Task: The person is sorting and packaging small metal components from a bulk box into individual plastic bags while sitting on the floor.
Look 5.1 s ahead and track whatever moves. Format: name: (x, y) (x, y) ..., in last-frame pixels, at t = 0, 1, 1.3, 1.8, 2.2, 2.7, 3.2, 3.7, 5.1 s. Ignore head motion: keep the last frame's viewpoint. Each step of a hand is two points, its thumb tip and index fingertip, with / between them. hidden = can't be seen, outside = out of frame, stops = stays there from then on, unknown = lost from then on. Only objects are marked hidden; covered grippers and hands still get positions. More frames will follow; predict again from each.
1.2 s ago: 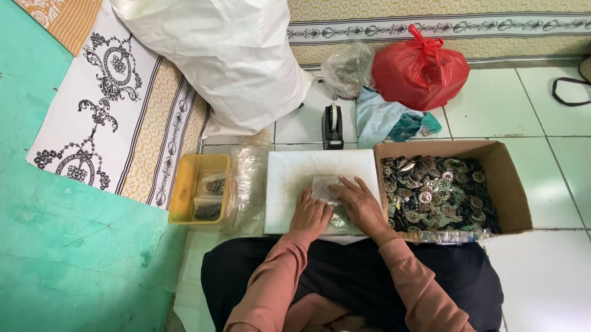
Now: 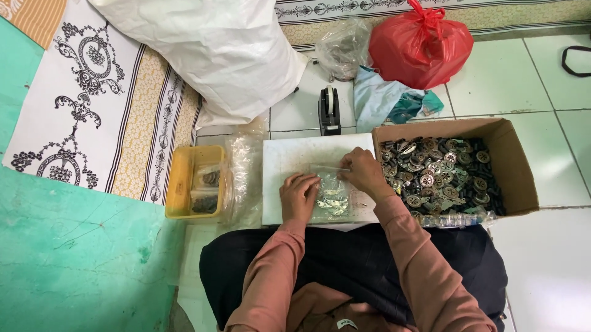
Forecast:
left hand: (318, 186)/(319, 179) (319, 186)/(312, 170) (322, 191)/(320, 187) (323, 180)/(322, 174) (322, 183)/(320, 183) (321, 181)/(322, 177) (329, 200)/(333, 188) (331, 201)/(333, 190) (328, 205)/(329, 187)
right hand: (340, 176)/(341, 168) (338, 184)/(341, 176) (346, 193)/(346, 186) (343, 180)/(342, 173) (343, 184)/(345, 183) (344, 184)/(345, 177) (353, 188)/(341, 187) (351, 134)/(349, 127) (340, 138)/(357, 118)

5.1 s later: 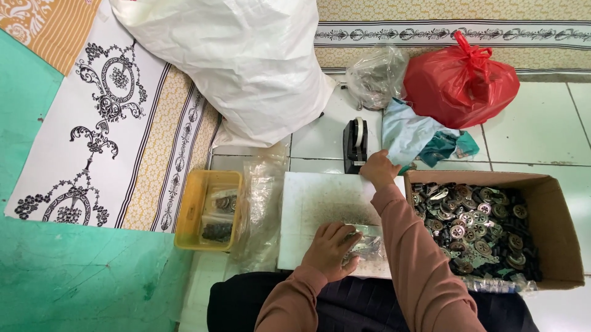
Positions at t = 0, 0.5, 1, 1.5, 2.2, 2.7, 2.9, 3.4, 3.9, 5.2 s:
clear plastic bag of metal parts: (361, 241) (364, 238) (362, 238) (361, 238) (362, 238) (358, 241) (362, 243) (362, 242) (343, 233) (232, 202)
strip of clear tape: (361, 163) (370, 180) (367, 233) (365, 232) hidden hidden hidden hidden hidden hidden
left hand: (357, 256)/(360, 236) (361, 254)/(362, 236) (360, 252)/(359, 235) (359, 251)/(359, 236) (360, 253)/(361, 235) (359, 258)/(360, 224) (361, 263)/(357, 227) (373, 271)/(355, 233) (337, 236)/(335, 231) (224, 210)/(212, 201)
right hand: (368, 172)/(387, 153) (372, 177)/(371, 174) (373, 233)/(374, 231) (369, 232)/(371, 230) (377, 219)/(377, 214) (357, 249)/(365, 222) (372, 245)/(382, 220) (363, 246)/(368, 244) (346, 253)/(353, 240) (249, 221)/(251, 204)

